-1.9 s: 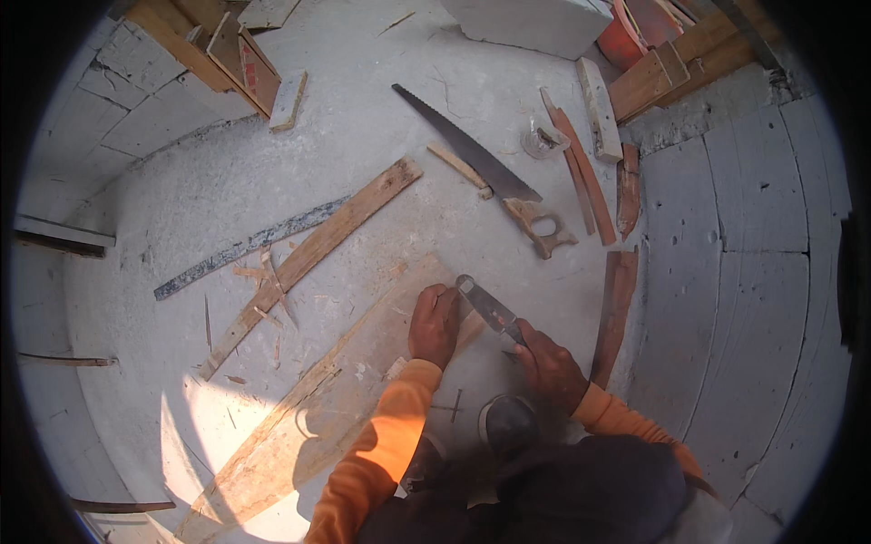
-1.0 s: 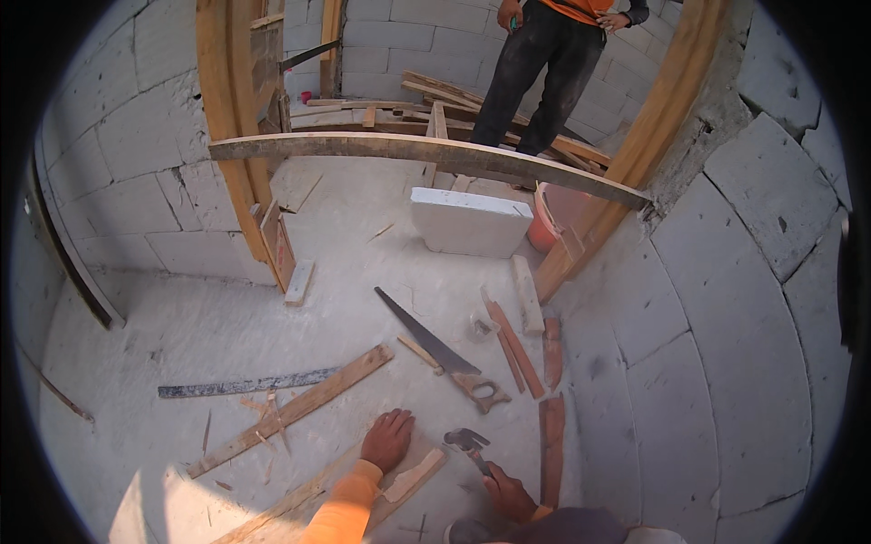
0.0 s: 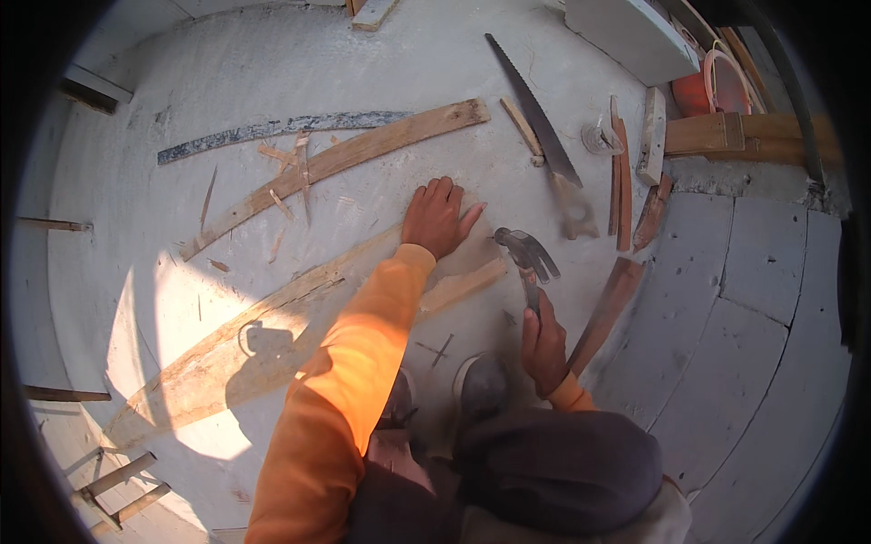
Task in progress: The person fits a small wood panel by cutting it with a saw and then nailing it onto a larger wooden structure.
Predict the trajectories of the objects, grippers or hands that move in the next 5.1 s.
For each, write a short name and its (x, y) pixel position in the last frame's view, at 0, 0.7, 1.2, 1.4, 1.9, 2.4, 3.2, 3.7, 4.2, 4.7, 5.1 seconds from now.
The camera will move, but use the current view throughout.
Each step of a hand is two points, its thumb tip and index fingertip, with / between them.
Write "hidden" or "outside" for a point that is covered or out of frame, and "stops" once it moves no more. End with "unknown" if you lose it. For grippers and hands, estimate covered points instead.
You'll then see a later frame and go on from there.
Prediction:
claw hammer: (532, 290) (520, 288) (541, 287) (517, 285) (540, 285) (515, 285) (556, 290) (569, 314) stops
long wide wooden plank: (286, 333) (286, 333) (286, 333) (286, 333) (286, 333) (286, 333) (286, 333) (276, 344) (288, 347) (304, 342) (305, 339)
small plywood panel: (456, 261) (456, 261) (456, 261) (456, 261) (456, 261) (456, 261) (456, 261) (430, 271) (432, 291) (441, 290) (440, 292)
left hand: (479, 207)/(458, 197) (481, 207)/(459, 198) (482, 205)/(460, 197) (481, 206)/(460, 199) (481, 202)/(461, 198) (472, 200)/(458, 201) (393, 333)/(361, 278) (331, 291)/(299, 267) (320, 292)/(301, 288) (313, 281)/(299, 286) (317, 279)/(302, 296)
right hand: (532, 313)/(537, 289) (526, 313)/(536, 288) (532, 314)/(543, 290) (527, 310)/(538, 284) (532, 312)/(543, 286) (522, 305)/(531, 281) (555, 306)/(566, 285) (483, 276)/(511, 257) (480, 304)/(510, 274) (484, 305)/(511, 279) (486, 309)/(514, 282)

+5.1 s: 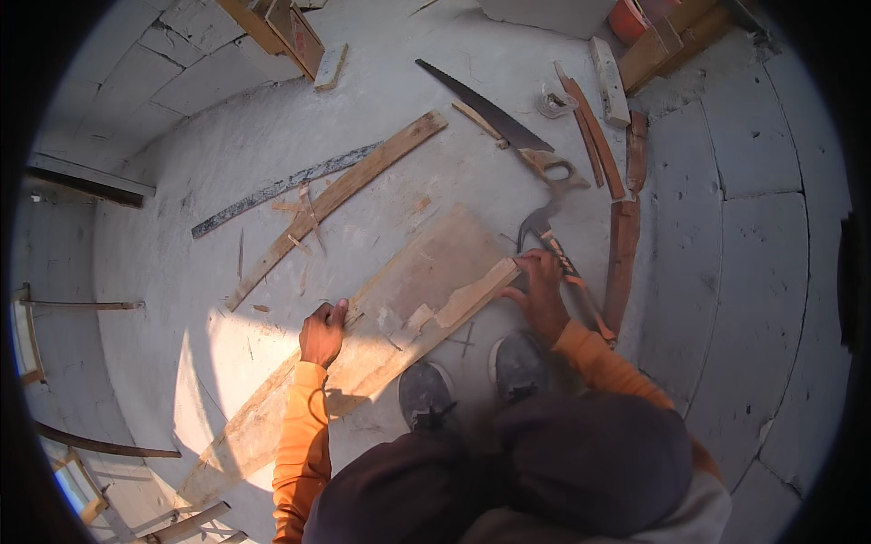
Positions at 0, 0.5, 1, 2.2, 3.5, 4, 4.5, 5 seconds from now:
long wide wooden plank: (343, 356) (325, 339) (326, 339) (334, 347) (341, 343) (327, 356) stops
small plywood panel: (437, 277) (406, 250) (407, 250) (426, 246) stops
reddish-brown wood strip: (621, 265) (622, 261) (646, 183) (365, 239) stops
small metal nail: (521, 292) (521, 292) (521, 292) (521, 292) (526, 291) (519, 297) (404, 300) hidden
left hand: (344, 301)/(336, 321) (306, 279)/(304, 300) (305, 282)/(304, 304) (336, 269)/(333, 290) (342, 276)/(333, 276) (485, 347)/(494, 333) (405, 313)/(405, 304) (352, 282)/(347, 278)
right hand: (502, 293)/(519, 259) (609, 275)/(632, 268) (640, 225)/(664, 207) (441, 321)/(443, 291) (537, 290)/(539, 284) (530, 307)/(532, 303) (465, 330)/(462, 309) (415, 324)/(404, 293)

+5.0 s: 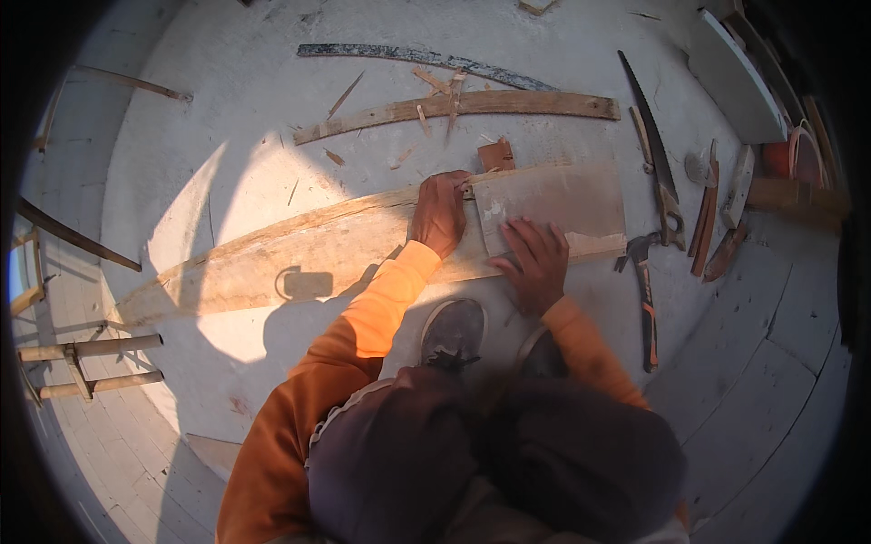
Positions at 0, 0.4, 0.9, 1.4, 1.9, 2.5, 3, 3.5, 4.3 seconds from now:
claw hammer: (646, 298) (646, 298) (646, 298) (646, 298) (646, 298) (646, 298) (646, 298) (644, 291) (651, 280)
small metal nail: hidden hidden hidden hidden hidden (467, 172) (461, 165) (492, 171) (493, 173)
left hand: (461, 187)/(460, 182) (458, 185)/(457, 181) (460, 188)/(459, 185) (467, 190)/(466, 186) (468, 188)/(466, 186) (463, 176)/(459, 179) (462, 168)/(461, 164) (486, 188)/(490, 180) (490, 188)/(493, 180)
right hand: (494, 264)/(506, 230) (491, 259)/(500, 232) (492, 259)/(499, 232) (488, 261)/(496, 234) (489, 260)/(496, 232) (490, 256)/(496, 227) (490, 256)/(494, 226) (637, 269)/(660, 268) (638, 289)/(633, 295)

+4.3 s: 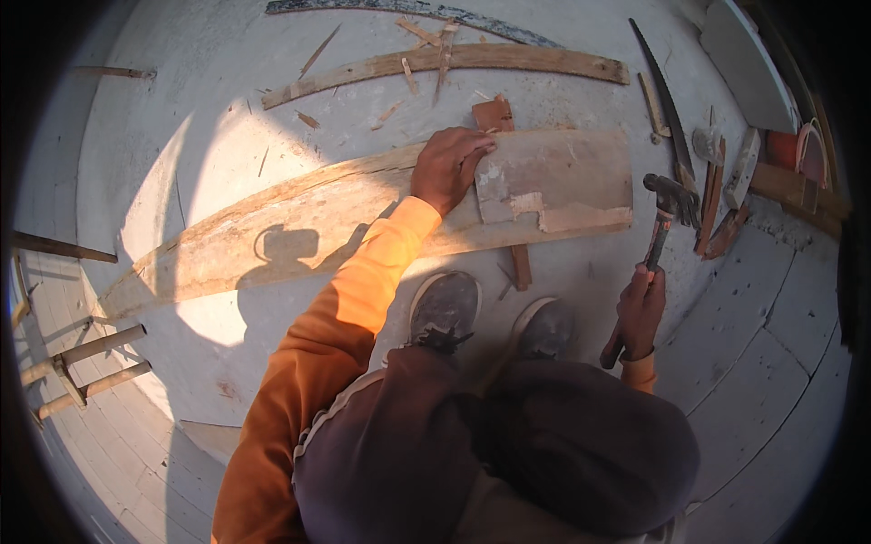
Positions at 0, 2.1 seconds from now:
claw hammer: (653, 256) (561, 212)
right hand: (643, 267)/(636, 271) (558, 238)/(566, 202)

